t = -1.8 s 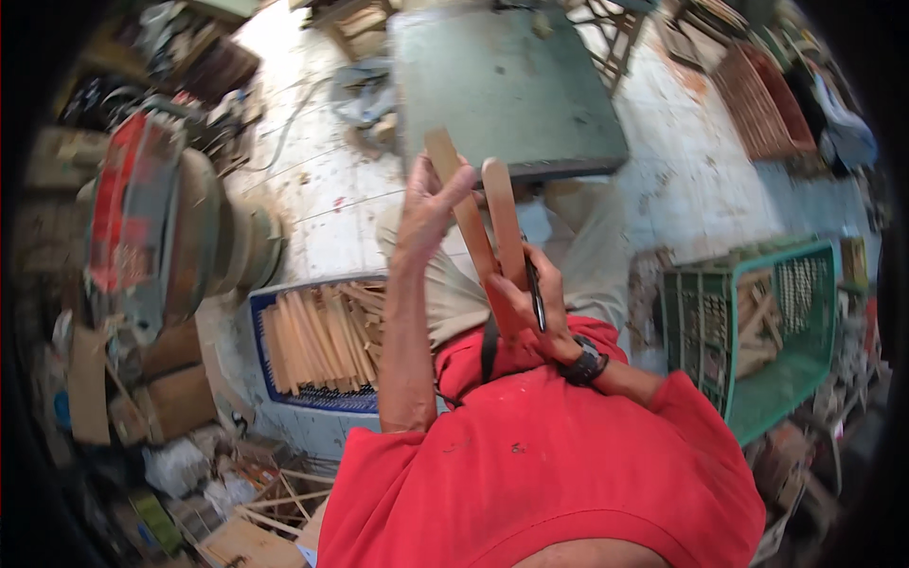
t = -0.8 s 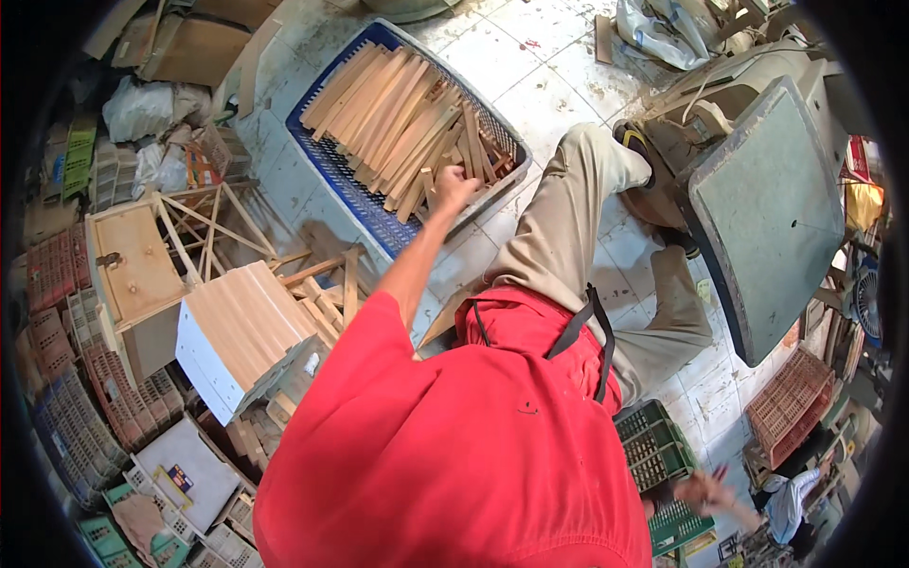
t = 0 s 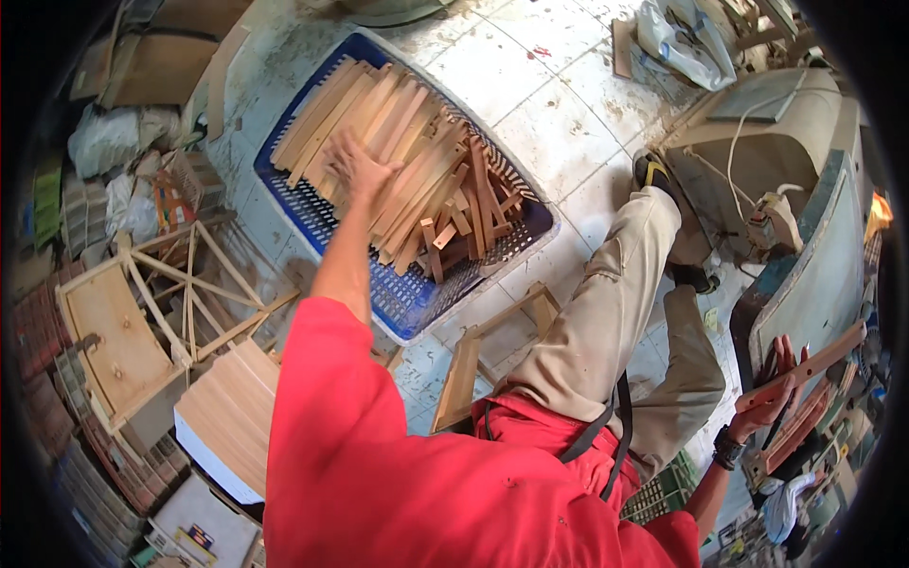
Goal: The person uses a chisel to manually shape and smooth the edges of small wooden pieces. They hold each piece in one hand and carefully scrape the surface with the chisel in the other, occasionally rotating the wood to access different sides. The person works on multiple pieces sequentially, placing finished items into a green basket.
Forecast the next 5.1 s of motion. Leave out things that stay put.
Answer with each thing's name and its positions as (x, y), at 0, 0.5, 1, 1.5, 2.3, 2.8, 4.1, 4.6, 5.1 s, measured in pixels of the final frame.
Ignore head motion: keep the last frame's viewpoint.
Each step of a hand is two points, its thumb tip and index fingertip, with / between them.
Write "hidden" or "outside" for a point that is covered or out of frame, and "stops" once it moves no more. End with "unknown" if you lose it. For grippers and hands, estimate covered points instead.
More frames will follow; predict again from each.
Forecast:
rounded wooden template stick with holes: (802, 369) (802, 378) (801, 373) (801, 365) (785, 438) (776, 432) (793, 412) stops
black pen: (780, 416) (777, 423) (775, 418) (777, 402) (753, 462) (753, 449) hidden hidden hidden
bundle of wooden slats: (372, 135) (382, 140) (382, 155) (378, 205) (817, 307) (797, 295) (811, 310) stops
blue plastic basket of slats: (403, 182) (403, 182) (403, 182) (403, 182) (403, 182) (403, 182) (406, 196) (418, 223) (429, 226)
left hand: (400, 165)/(345, 130) (389, 163)/(347, 129) (404, 166)/(354, 139) (387, 193)/(386, 192) (854, 337)/(829, 292) (821, 327)/(823, 230) (459, 281)/(456, 274) (497, 319)/(487, 311) (423, 206)/(399, 192)
right hand: (792, 378)/(802, 349) (789, 384)/(799, 358) (787, 384)/(799, 361) (789, 369)/(799, 344) (779, 440)/(790, 416) (778, 435)/(783, 414) (792, 410)/(792, 393) stops

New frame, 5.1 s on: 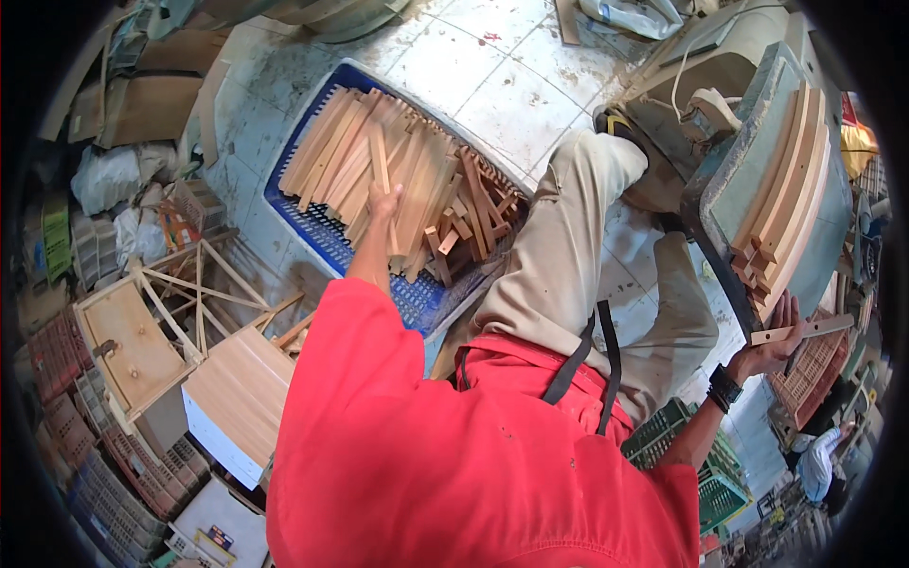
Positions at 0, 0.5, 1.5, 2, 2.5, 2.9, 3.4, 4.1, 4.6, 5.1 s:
rounded wooden template stick with holes: (802, 329) (804, 330) (805, 334) (805, 330) (805, 328) (802, 324) (803, 324) (804, 311) (805, 339) (730, 368)
black pen: hidden hidden hidden hidden hidden hidden (781, 342) (778, 320) (783, 354) (675, 435)
plain wooden slat: hidden hidden hidden hidden hidden hidden hidden (810, 124) (811, 210) (753, 313)
bundle of wooden slats: hidden (414, 183) (418, 192) (422, 189) (420, 207) (419, 200) (760, 223) (797, 208) stops
left hand: (399, 188)/(377, 180) (433, 214)/(384, 186) (423, 218)/(393, 192) (431, 216)/(399, 198) (432, 222)/(406, 202) (418, 211)/(431, 202) (775, 249)/(760, 196) (812, 203)/(809, 130) (833, 211)/(819, 204) (745, 330)/(750, 305)
right hand: (801, 328)/(794, 299) (800, 330)/(796, 300) (802, 328)/(797, 303) (800, 327)/(799, 303) (801, 322)/(797, 304) (797, 321)/(794, 301) (802, 324)/(796, 309) (800, 309)/(794, 299) (800, 340)/(799, 323) (696, 398)/(711, 376)

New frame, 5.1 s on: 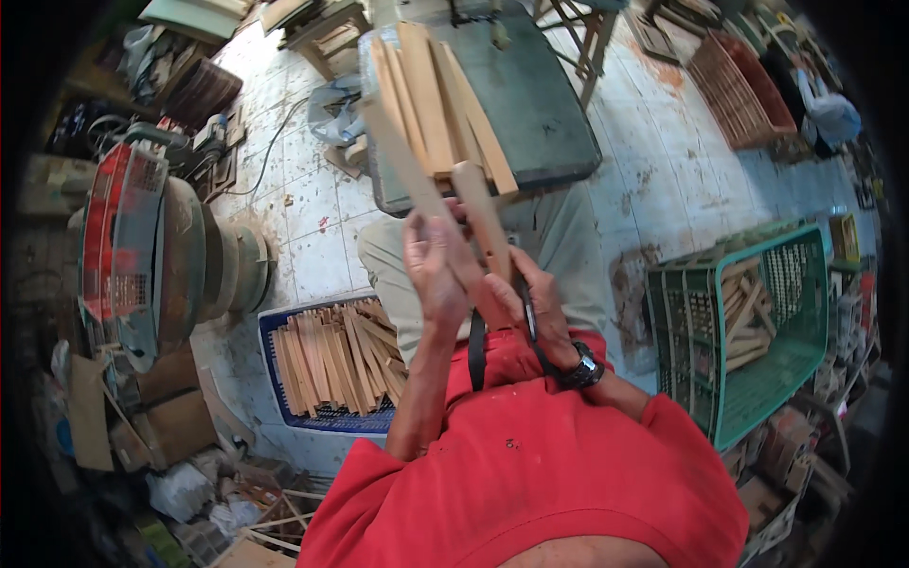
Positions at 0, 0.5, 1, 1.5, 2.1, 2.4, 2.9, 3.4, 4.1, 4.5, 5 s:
rounded wooden template stick with holes: (487, 234) (455, 292) (508, 264) (488, 265) (494, 259) (482, 244) (470, 262) (473, 266) (460, 227) stops
black pen: (528, 310) (511, 341) (556, 318) (542, 317) (548, 285) (528, 280) (519, 299) (514, 316) (504, 259) (502, 247) (497, 243)
plain wooden slat: (430, 206) (405, 256) (452, 244) (444, 241) (457, 240) (468, 256) (449, 264) (452, 265) (455, 248) (470, 266) (474, 271)
left hand: (430, 220)/(432, 203) (388, 248)/(369, 229) (424, 212)/(364, 154) (409, 193)/(370, 140) (429, 171)/(388, 134) (436, 186)/(409, 143) (395, 176)/(380, 158) (411, 193)/(396, 159) (428, 168)/(401, 129) (436, 168)/(416, 134) (435, 174)/(412, 141)
right hand: (486, 279)/(492, 254) (471, 331)/(471, 308) (511, 307)/(505, 279) (495, 301)/(492, 278) (505, 273)/(482, 275) (485, 262)/(472, 257) (472, 279)/(466, 263) (470, 291)/(469, 265) (462, 236)/(450, 226) (459, 228)/(447, 231) (454, 229)/(445, 230)

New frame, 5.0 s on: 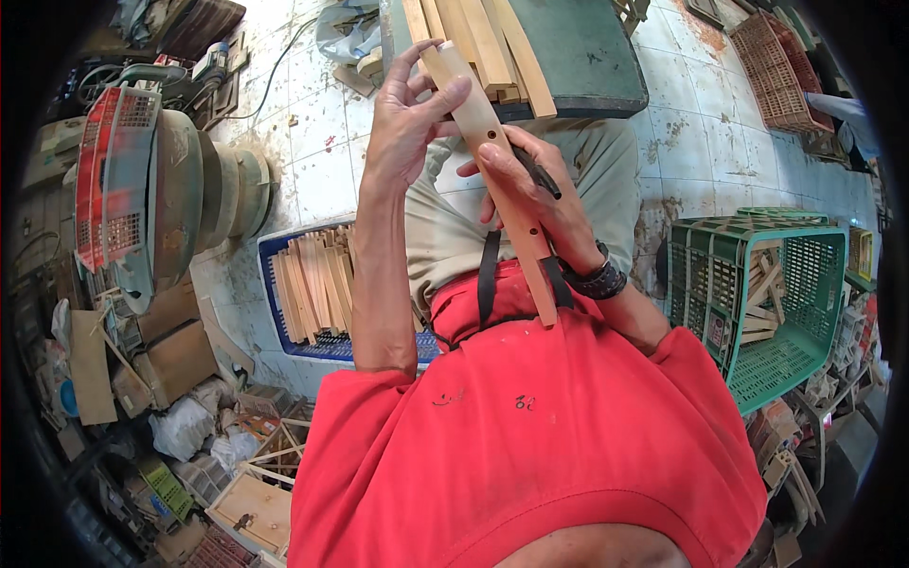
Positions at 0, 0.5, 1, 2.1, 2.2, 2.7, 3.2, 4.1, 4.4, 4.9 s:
rounded wooden template stick with holes: (496, 146) (475, 150) (456, 157) (476, 182) (477, 187) (487, 188) (496, 190) (503, 193) (511, 188) (510, 190)
black pen: (535, 170) (559, 196) (548, 236) (541, 247) (545, 251) (658, 141) (613, 79) (609, 93) (619, 61) (547, 30)
plain wooden slat: (504, 199) (463, 175) (433, 150) (462, 176) (464, 182) (480, 198) (491, 201) (495, 197) stops
left hand: (466, 84)/(440, 47) (439, 96)/(408, 36) (380, 107)/(387, 21) (471, 136)/(449, 107) (471, 138)/(451, 110) (492, 150)/(444, 82) (497, 139)/(458, 86) (504, 140)/(431, 79) (520, 133)/(430, 80) (517, 134)/(429, 77)
right hand: (487, 148)/(474, 149) (505, 177)/(466, 170) (488, 219)/(464, 182) (488, 226)/(480, 189) (490, 229)/(480, 192) (631, 113)/(584, 87) (525, 69)/(515, 63) (520, 86)/(513, 82) (528, 55)/(519, 56) (472, 75)/(486, 68)

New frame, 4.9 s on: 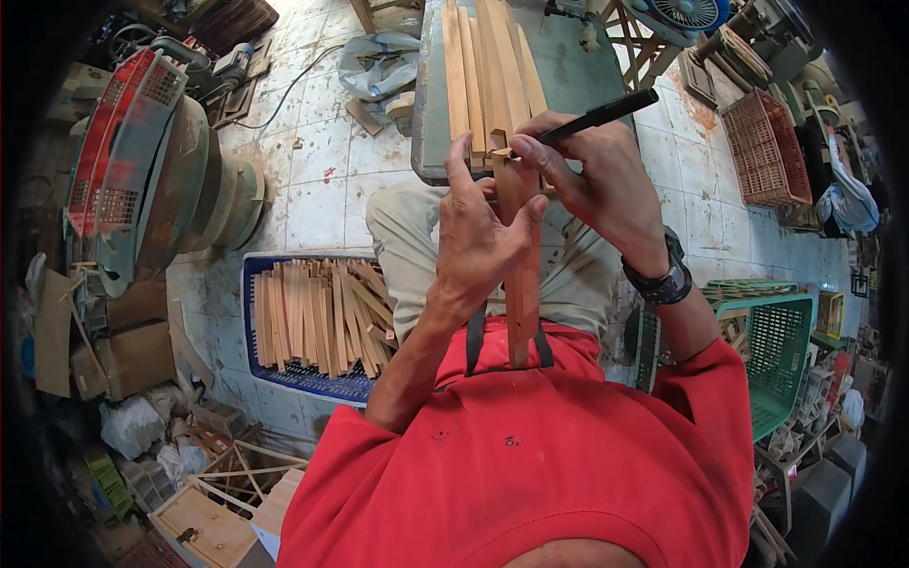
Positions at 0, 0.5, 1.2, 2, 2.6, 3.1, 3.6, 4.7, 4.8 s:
rounded wooden template stick with holes: (521, 253) (523, 257) (523, 255) (632, 215) (631, 263) (527, 236) (532, 232) (504, 242) (503, 246)
black pen: (585, 122) (565, 99) (566, 76) (660, 241) (641, 279) (553, 277) (562, 260) (562, 303) (562, 313)
plain wooden slat: (511, 258) (513, 263) (513, 259) (594, 222) (484, 175) (510, 245) (518, 247) (497, 244) (496, 248)
left hand: (535, 204)/(468, 138) (539, 204)/(468, 137) (541, 206)/(471, 142) (536, 332)/(532, 217) (462, 147)/(371, 69) (503, 173)/(495, 122) (526, 173)/(510, 121) (467, 199)/(467, 126) (459, 206)/(465, 128)
right hand: (518, 149)/(527, 143) (509, 140)/(522, 141) (528, 114)/(543, 119) (646, 182)/(630, 165) (628, 250)/(634, 232) (512, 240)/(500, 211) (524, 222)/(508, 196) (513, 284)/(494, 258) (506, 293)/(492, 261)

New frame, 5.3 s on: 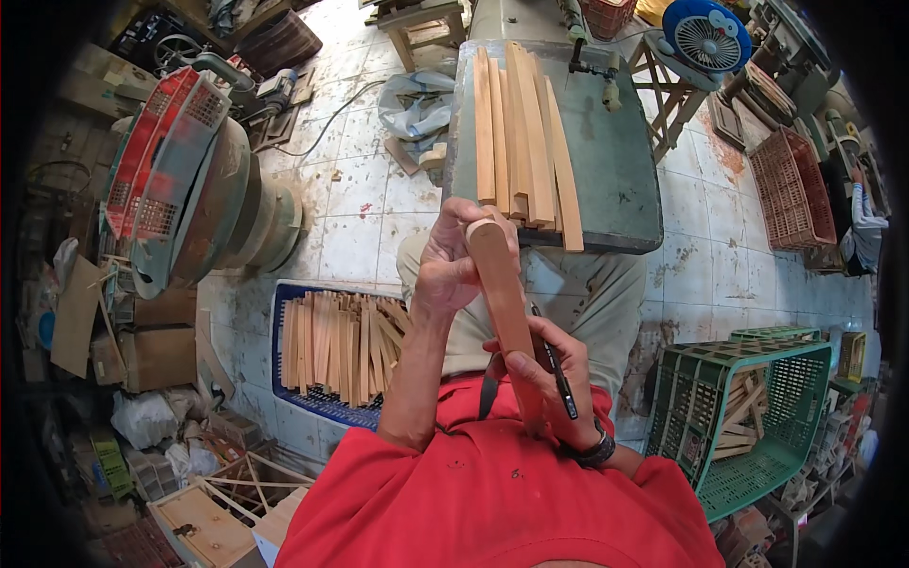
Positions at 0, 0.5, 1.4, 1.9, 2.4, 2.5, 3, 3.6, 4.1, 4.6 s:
rounded wooden template stick with holes: (507, 310) (515, 308) (520, 307) (524, 306) (527, 304) (531, 296) (532, 293) (536, 305) (538, 306) (542, 317)
black pen: (560, 375) (565, 371) (567, 372) (569, 368) (573, 367) (574, 364) (605, 348) (679, 255) (676, 245) (673, 272)
plain wooden slat: (498, 312) (506, 309) (511, 304) (515, 304) (520, 303) (525, 297) (525, 291) (531, 300) (534, 301) (537, 312)
left hand: (464, 268)/(472, 208) (478, 260)/(487, 203) (485, 260)/(503, 160) (494, 252)/(512, 173) (486, 257)/(528, 175) (505, 269)/(515, 188) (542, 255)/(533, 221) (555, 273)/(545, 227) (560, 276)/(552, 232) (562, 288)/(556, 247)
right hand: (507, 354)/(501, 323) (514, 349)/(507, 321) (517, 347)/(512, 318) (520, 345)/(515, 316) (525, 341)/(519, 312) (528, 334)/(525, 305) (586, 298)/(581, 256) (584, 230)/(582, 205) (587, 225)/(582, 207) (598, 247)/(584, 235)

